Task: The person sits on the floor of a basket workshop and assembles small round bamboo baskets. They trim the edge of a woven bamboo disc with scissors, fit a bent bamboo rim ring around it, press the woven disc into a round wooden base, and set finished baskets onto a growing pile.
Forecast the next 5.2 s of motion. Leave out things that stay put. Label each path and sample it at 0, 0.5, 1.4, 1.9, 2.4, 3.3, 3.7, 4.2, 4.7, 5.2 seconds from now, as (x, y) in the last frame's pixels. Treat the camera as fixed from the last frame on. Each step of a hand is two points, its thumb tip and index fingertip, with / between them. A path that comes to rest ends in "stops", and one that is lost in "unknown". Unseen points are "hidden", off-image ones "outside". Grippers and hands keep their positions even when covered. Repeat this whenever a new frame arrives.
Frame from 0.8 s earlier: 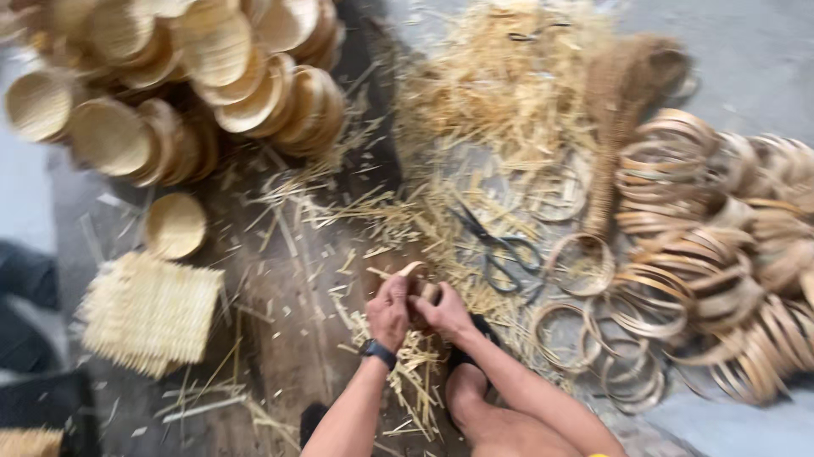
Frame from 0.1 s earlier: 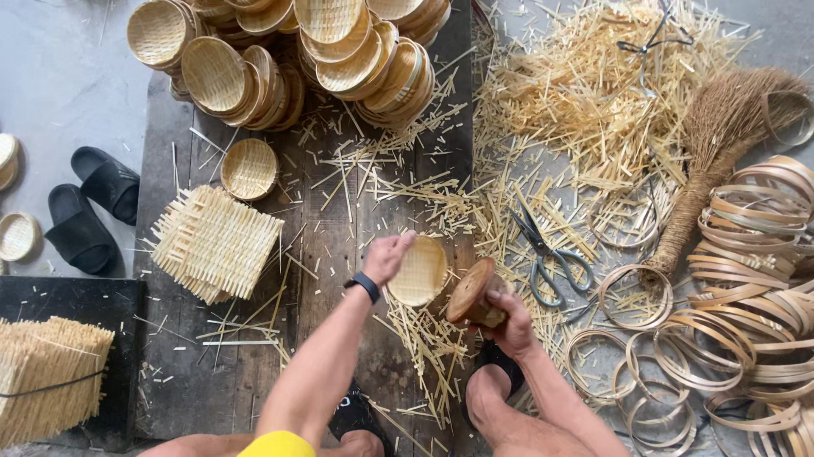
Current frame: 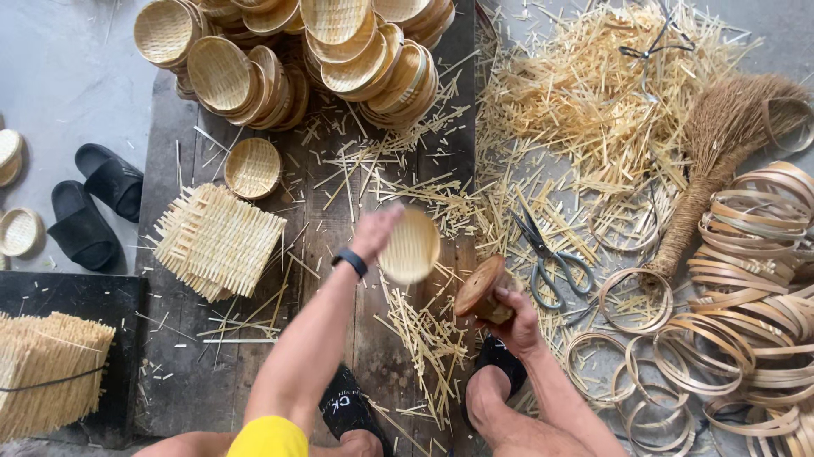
round wooden base mold: (483, 291) (458, 282) (430, 267) (430, 267) (430, 267) (430, 267) hidden hidden hidden hidden
square woven bamboo mat: (232, 239) (232, 239) (217, 220) (216, 223) (232, 232) (206, 209) (435, 274) (432, 273) stops
left hand: (393, 197)/(396, 212) (428, 252)/(438, 273) (261, 256)/(243, 234) (251, 255)/(241, 238) (284, 283)/(243, 234) (209, 237)/(205, 203) (418, 324)/(444, 299) (403, 282)/(398, 274) (405, 280)/(392, 266) (391, 265)/(352, 244)
right hand: (502, 293)/(488, 279) (485, 286)/(466, 273) (475, 278)/(468, 284) (483, 279)/(474, 284) (488, 288)/(479, 291) (487, 290)/(479, 294) (463, 279)/(464, 272) (457, 279)/(462, 272) (589, 285)/(628, 276) (605, 296)/(610, 300)

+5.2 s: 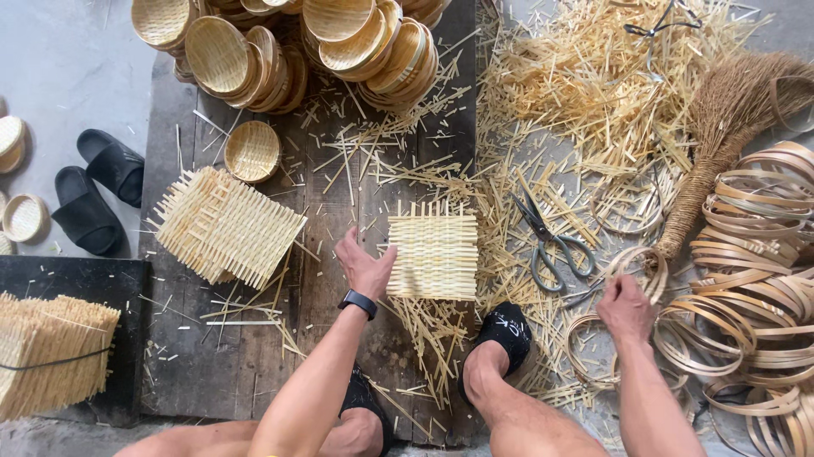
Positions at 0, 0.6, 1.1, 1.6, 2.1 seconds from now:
bent bamboo rim ring: (635, 277) (601, 286) (517, 260) (537, 337) (526, 390)
bent bamboo rim ring: (635, 277) (604, 283) (647, 271) hidden hidden
left hand: (392, 250)/(353, 229) (501, 274)/(498, 264) (454, 223)/(470, 221) (482, 257)/(492, 264) (460, 264)/(468, 274)
right hand: (608, 281)/(613, 285) (582, 317)/(584, 311) (654, 306)/(647, 301) (549, 297)/(559, 265) (497, 283)/(502, 271)

